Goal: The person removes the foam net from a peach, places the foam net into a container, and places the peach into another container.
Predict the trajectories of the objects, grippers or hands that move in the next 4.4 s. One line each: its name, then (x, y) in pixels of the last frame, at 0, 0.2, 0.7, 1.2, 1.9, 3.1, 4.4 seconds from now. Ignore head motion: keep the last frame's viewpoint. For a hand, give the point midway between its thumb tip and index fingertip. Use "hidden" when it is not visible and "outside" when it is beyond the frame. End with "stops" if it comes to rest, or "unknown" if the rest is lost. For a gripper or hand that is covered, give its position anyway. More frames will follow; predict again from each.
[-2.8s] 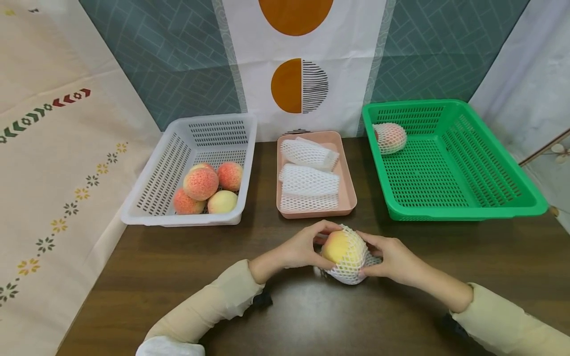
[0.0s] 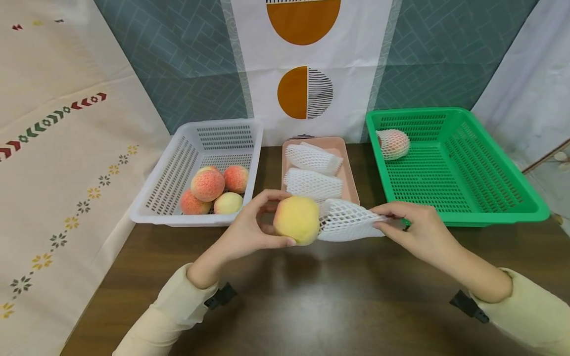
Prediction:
yellow peach: (297, 220) (286, 209) (255, 187) (217, 161) (186, 144) (180, 167) (180, 174)
white foam net: (348, 221) (349, 211) (345, 189) (333, 168) (313, 152) (309, 163) (310, 161)
left hand: (289, 220) (277, 210) (246, 187) (211, 158) (179, 140) (170, 162) (166, 170)
right hand: (372, 223) (375, 215) (370, 191) (357, 169) (334, 149) (321, 163) (321, 161)

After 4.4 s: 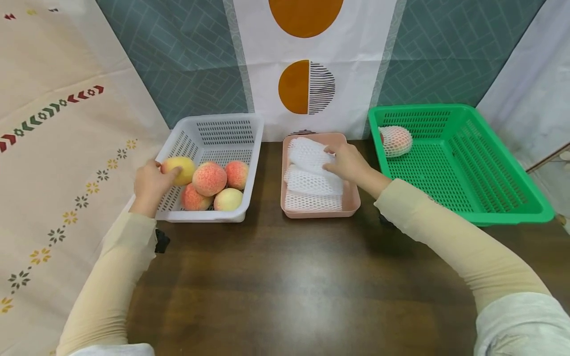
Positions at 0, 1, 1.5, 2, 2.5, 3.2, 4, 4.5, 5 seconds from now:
left hand: (165, 166) (194, 144) (245, 143) (292, 153) (332, 171) (378, 190) (387, 191) (389, 194) (391, 194)
right hand: (322, 158) (330, 127) (360, 93) (387, 88) (397, 99) (396, 125) (395, 134) (397, 140) (398, 141)

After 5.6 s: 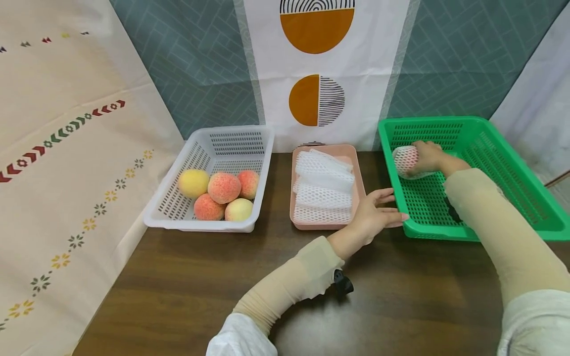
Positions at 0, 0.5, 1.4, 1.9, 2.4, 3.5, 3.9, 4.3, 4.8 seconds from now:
red peach: (410, 161) (409, 161) (413, 156) (419, 152) (423, 152) (427, 158) (421, 162) (411, 172) (403, 180)
white foam net: (407, 162) (407, 162) (411, 157) (417, 153) (421, 153) (424, 158) (418, 160) (408, 170) (401, 179)
left hand: (400, 202) (400, 201) (400, 201) (400, 201) (400, 202) (385, 177) (388, 167) (387, 168) (380, 175)
right hand: (409, 158) (408, 158) (412, 152) (417, 147) (420, 147) (423, 154) (417, 157) (408, 167) (402, 174)

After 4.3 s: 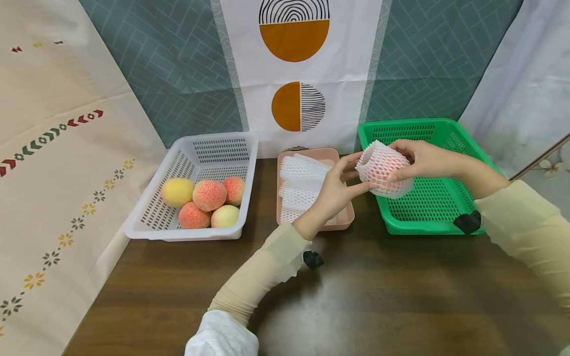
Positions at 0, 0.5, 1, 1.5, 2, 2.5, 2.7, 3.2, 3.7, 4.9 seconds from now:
red peach: (387, 171) (381, 179) (362, 193) (345, 223) (340, 251) (337, 260) (335, 261) (338, 256) stops
white foam net: (385, 170) (379, 178) (360, 193) (345, 224) (340, 252) (337, 261) (335, 261) (338, 257) stops
left hand: (366, 168) (360, 176) (341, 193) (327, 225) (321, 256) (318, 265) (316, 266) (313, 259) (309, 242) (325, 247)
right hand: (386, 167) (380, 174) (368, 191) (352, 219) (343, 247) (340, 255) (339, 255) (341, 251) (346, 248) (348, 254)

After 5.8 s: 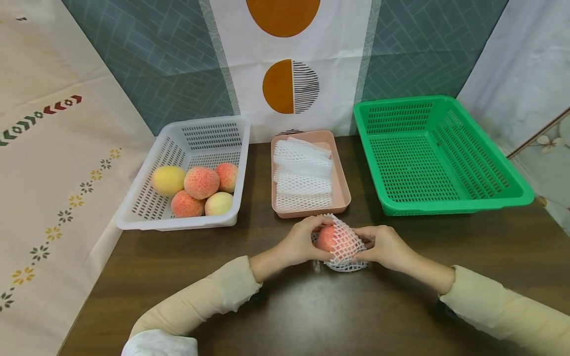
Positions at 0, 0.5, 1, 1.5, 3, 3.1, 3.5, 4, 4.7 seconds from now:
red peach: (335, 242) (326, 241) (316, 235) (302, 224) (187, 163) (181, 165) (160, 177) (156, 192) (155, 199)
white foam net: (343, 245) (338, 245) (341, 242) (346, 223) (322, 127) (322, 124) (314, 120) (311, 129) (308, 136)
left hand: (331, 241) (323, 242) (317, 235) (298, 225) (182, 157) (175, 160) (155, 171) (150, 186) (148, 193)
right hand: (348, 245) (344, 245) (351, 241) (360, 223) (342, 121) (340, 118) (328, 113) (321, 122) (320, 139)

